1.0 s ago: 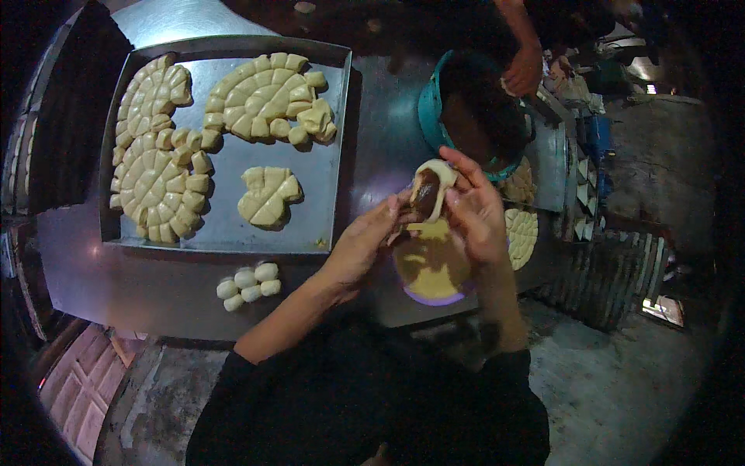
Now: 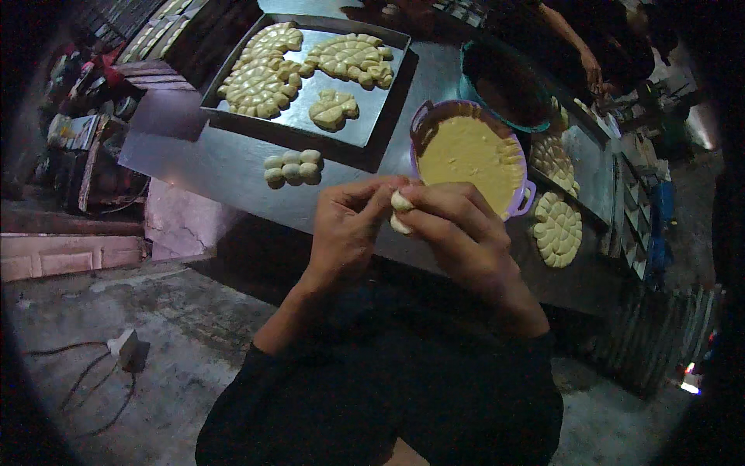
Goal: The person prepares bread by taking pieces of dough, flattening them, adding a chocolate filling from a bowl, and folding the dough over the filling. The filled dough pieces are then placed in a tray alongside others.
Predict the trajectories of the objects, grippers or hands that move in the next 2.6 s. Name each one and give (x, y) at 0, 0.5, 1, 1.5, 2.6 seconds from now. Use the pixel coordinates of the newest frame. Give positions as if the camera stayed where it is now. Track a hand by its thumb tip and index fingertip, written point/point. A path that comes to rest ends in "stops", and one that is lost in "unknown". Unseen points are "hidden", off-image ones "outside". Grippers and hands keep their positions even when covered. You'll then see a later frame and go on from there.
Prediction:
chocolate-filled dough piece: (402, 211) (410, 249) (322, 214) (329, 177) (386, 140)
left hand: (391, 183)/(410, 180) (394, 251)/(399, 228) (317, 202)/(324, 198) (272, 150)/(280, 148) (371, 147)/(384, 147)
right hand: (415, 240)/(404, 214) (404, 278)/(405, 238) (308, 228)/(318, 189) (334, 172)/(337, 167) (377, 152)/(403, 110)

